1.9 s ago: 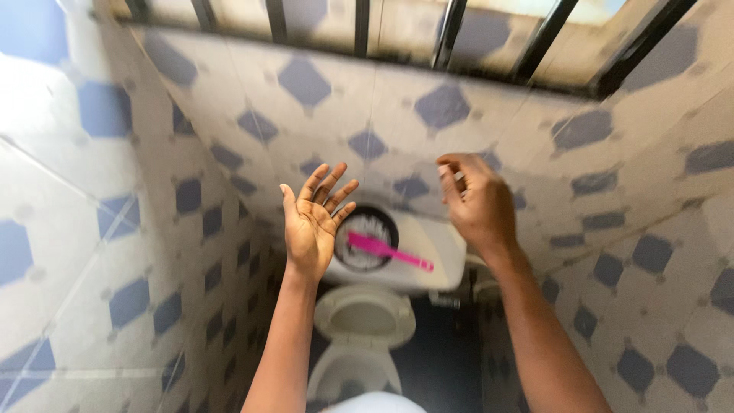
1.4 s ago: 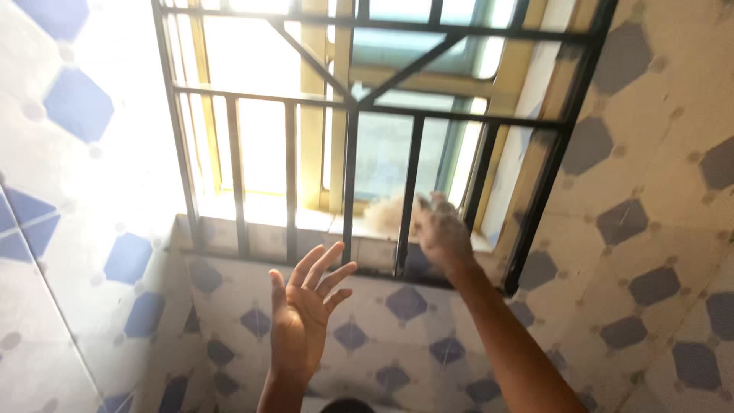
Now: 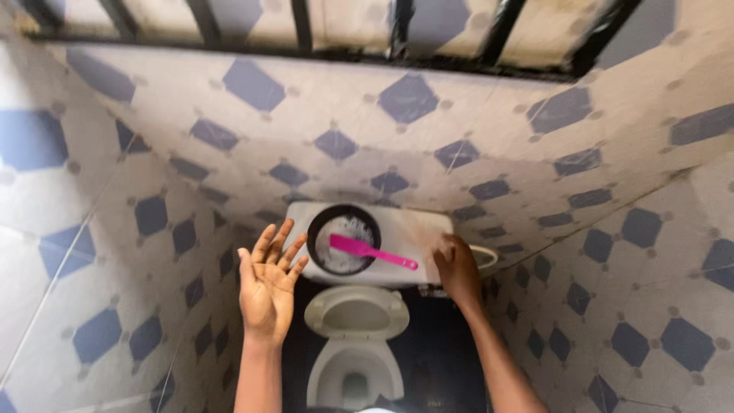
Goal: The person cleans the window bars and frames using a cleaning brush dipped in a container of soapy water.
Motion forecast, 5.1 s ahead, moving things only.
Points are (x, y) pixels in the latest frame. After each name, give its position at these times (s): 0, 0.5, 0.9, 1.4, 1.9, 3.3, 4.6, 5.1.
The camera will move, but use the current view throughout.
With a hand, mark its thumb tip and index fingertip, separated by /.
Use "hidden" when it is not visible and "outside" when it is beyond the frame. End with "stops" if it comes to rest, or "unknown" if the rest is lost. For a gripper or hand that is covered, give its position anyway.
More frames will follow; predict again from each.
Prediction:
pink scrub brush: (369, 250) (369, 250) (377, 266) (365, 257) (363, 258) (593, 0) (581, 13) (564, 11)
pale mesh sponge: (427, 239) (407, 266) stops
left hand: (240, 247)/(276, 225) (305, 285)/(309, 276) (337, 267)/(332, 265) (342, 264)/(343, 260) (335, 265)/(341, 263) outside outside outside
right hand: (435, 250)/(445, 235) (439, 265)/(439, 256) (406, 277)/(409, 256) (404, 277)/(393, 258) (395, 290)/(390, 271) (637, 62)/(604, 13) (597, 55)/(605, 55) (561, 59)/(579, 88)

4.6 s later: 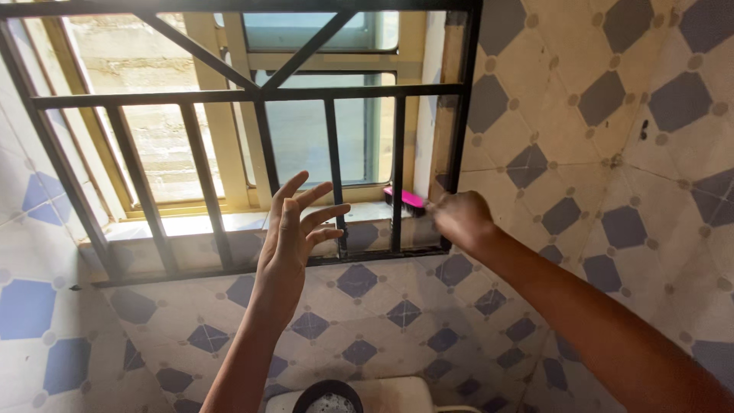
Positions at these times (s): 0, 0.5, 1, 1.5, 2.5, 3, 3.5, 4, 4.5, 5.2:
pink scrub brush: (415, 202) (401, 207) (422, 214) (404, 205) (426, 209) (402, 206) (413, 201) (417, 193) (429, 211) (410, 233)
left hand: (286, 205)/(304, 176) (287, 214)/(305, 186) (268, 220)/(289, 190) (265, 218)/(289, 195) (261, 217)/(284, 192) (267, 225)/(293, 200) (268, 214)/(292, 192) (259, 215)/(284, 193) (241, 223)/(268, 200) (270, 215)/(301, 195)
right hand: (441, 212)/(448, 211) (422, 219)/(437, 230) (449, 223)/(454, 227) (445, 216)/(432, 211) (475, 215)/(442, 205) (427, 218)/(434, 220) (456, 211)/(450, 205) (469, 202)/(436, 190) (465, 242)/(444, 213) (416, 280)/(419, 248)

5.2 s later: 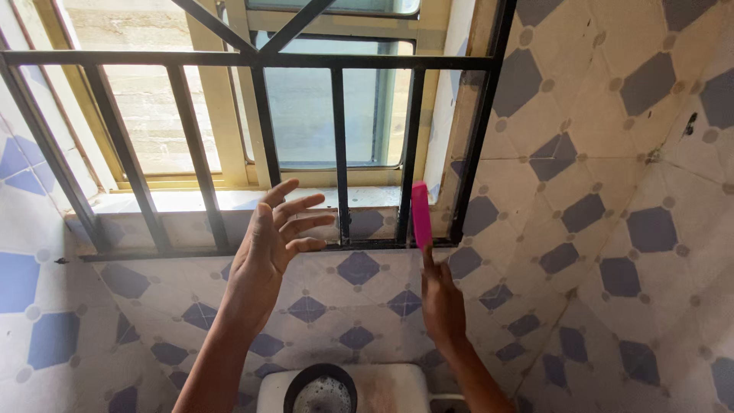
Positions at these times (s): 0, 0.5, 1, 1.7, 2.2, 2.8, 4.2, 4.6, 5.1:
pink scrub brush: (422, 223) (433, 226) (451, 218) (383, 181) (379, 191) (386, 187) (382, 189) (373, 193) hidden
left hand: (258, 206)/(299, 181) (256, 210)/(293, 184) (232, 211)/(274, 184) (276, 210)/(306, 186) (247, 193)/(284, 160) (245, 185)/(281, 159) (287, 213)/(270, 220) (277, 215)/(252, 238) (250, 208)/(267, 165)
right hand: (425, 274)/(432, 240) (437, 277)/(443, 246) (469, 276)/(472, 236) (409, 209)/(414, 210) (406, 215)/(415, 217) (409, 198)/(416, 207) (419, 216)/(429, 214) (414, 216)/(421, 216) (366, 210)/(379, 205)

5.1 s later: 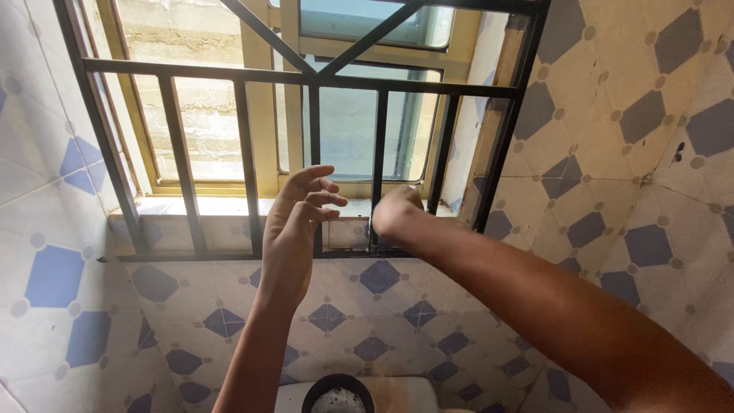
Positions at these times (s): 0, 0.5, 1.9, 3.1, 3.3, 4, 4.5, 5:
pink scrub brush: hidden hidden (384, 234) (398, 329) (376, 372) (360, 372) (374, 385) (362, 273)
left hand: (316, 205)/(332, 170) (305, 190)/(309, 155) (320, 218)/(340, 196) (291, 283)/(315, 274) (290, 334)/(308, 323) (294, 398)/(305, 387) (294, 389)/(304, 378) (242, 324)/(255, 304)
right hand: (387, 221)/(398, 217) (389, 202)/(400, 198) (398, 284)/(400, 247) (417, 364)/(413, 331) (402, 406)/(395, 378) (388, 397)/(377, 377) (397, 404)/(395, 401) (395, 303)/(383, 278)

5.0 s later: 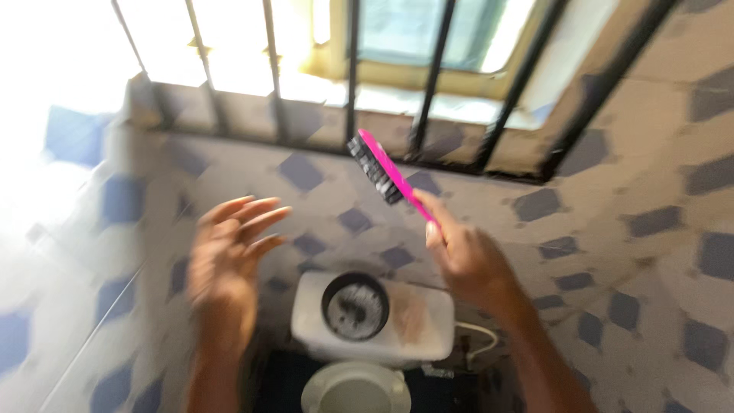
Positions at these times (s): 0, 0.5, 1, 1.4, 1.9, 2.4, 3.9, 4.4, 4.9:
pink scrub brush: (393, 178) (455, 70) (425, 68) (418, 72) (416, 42) (416, 62) (379, 73) (492, 83) (505, 284)
left hand: (228, 226)/(249, 202) (128, 152)/(171, 125) (156, 159)/(202, 124) (139, 162)/(186, 129) (146, 125)/(196, 94) (133, 119)/(180, 89) (83, 118)/(151, 84) (147, 162)/(195, 128) (200, 246)/(236, 224)
right hand: (430, 224)/(420, 188) (499, 139)/(496, 96) (463, 93)/(460, 71) (444, 85)/(482, 75) (482, 47)/(501, 70) (454, 64)/(461, 65) (423, 102)/(398, 90) (551, 125)/(543, 99) (546, 348)/(529, 317)

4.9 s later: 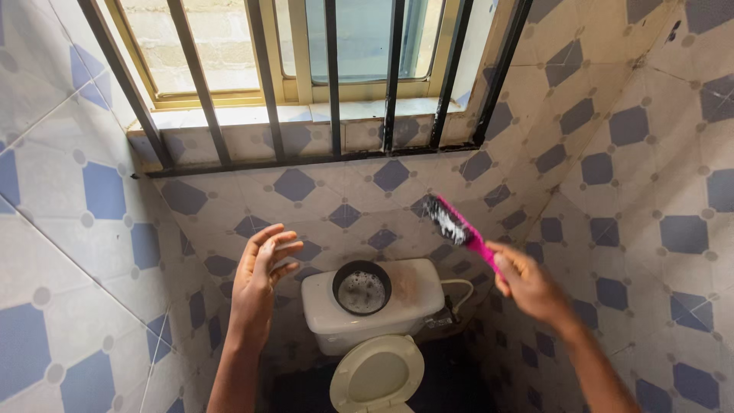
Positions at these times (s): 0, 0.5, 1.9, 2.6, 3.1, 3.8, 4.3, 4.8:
pink scrub brush: (463, 231) (437, 282) (373, 109) (378, 111) (378, 110) (380, 113) (385, 112) (387, 109)
left hand: (267, 244)/(282, 228) (276, 275)/(290, 260) (285, 164)/(300, 148) (281, 168)/(293, 150) (279, 172)/(292, 155) (270, 177)/(283, 157) (264, 172)/(277, 152) (259, 173)/(271, 151)
right hand: (499, 260)/(484, 248) (460, 317)/(454, 296) (410, 111)/(414, 115) (416, 115)/(425, 120) (417, 115)/(424, 119) (417, 122)/(422, 118) (428, 116)/(413, 119) (430, 117)/(429, 115)

